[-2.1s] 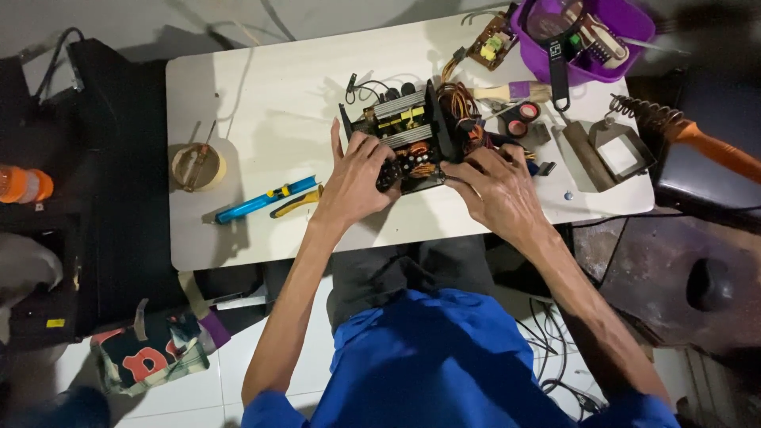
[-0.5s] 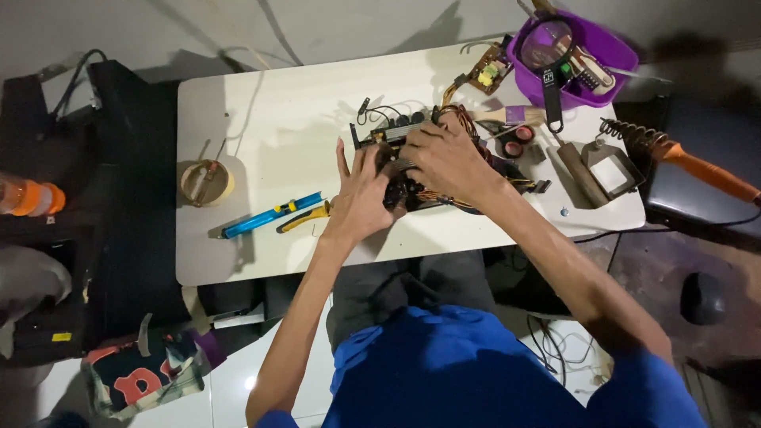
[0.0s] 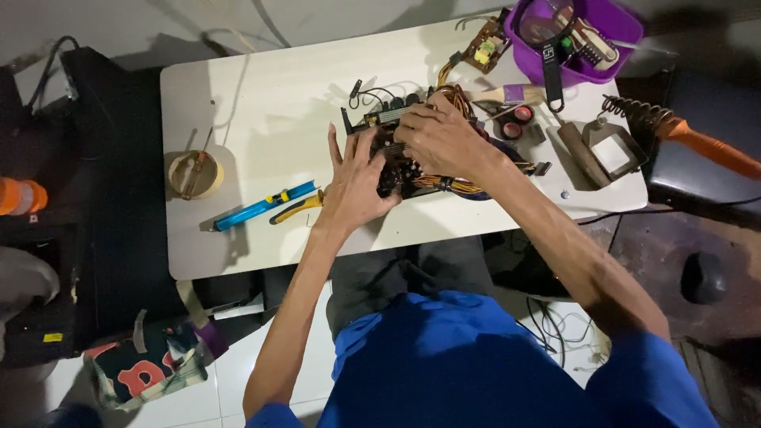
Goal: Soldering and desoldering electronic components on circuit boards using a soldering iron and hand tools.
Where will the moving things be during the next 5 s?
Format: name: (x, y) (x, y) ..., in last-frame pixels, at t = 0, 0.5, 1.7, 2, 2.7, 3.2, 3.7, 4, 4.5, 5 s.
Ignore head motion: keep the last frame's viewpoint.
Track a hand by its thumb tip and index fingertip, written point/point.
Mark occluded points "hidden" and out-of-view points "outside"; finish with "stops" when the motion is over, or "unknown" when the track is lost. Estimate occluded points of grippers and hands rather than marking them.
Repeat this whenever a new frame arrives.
left hand: (398, 190)/(384, 159) (397, 190)/(384, 158) (402, 185)/(385, 177) (401, 185)/(382, 177) (371, 154)/(366, 142) (371, 151)/(363, 140) (366, 149)/(358, 136) (364, 147)/(360, 134) (399, 181)/(400, 161) (398, 196)/(398, 164)
right hand: (394, 152)/(403, 142) (402, 155)/(400, 136) (411, 148)/(401, 141) (408, 147)/(398, 139) (393, 160)/(398, 145) (399, 158)/(399, 142) (402, 152)/(395, 138) (401, 155)/(400, 143) (424, 186)/(437, 178) (419, 176)/(433, 183)

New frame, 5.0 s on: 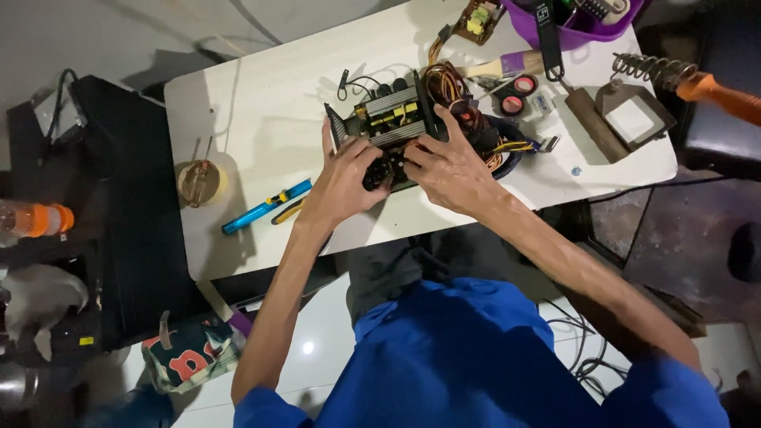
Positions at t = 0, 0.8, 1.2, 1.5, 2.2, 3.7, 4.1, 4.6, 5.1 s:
right hand: (404, 166)/(420, 172) (389, 189)/(418, 172) (395, 148)/(385, 107) (395, 154)/(383, 104) (392, 158)/(378, 104) (406, 190)/(424, 178) (412, 177)/(420, 178) stops

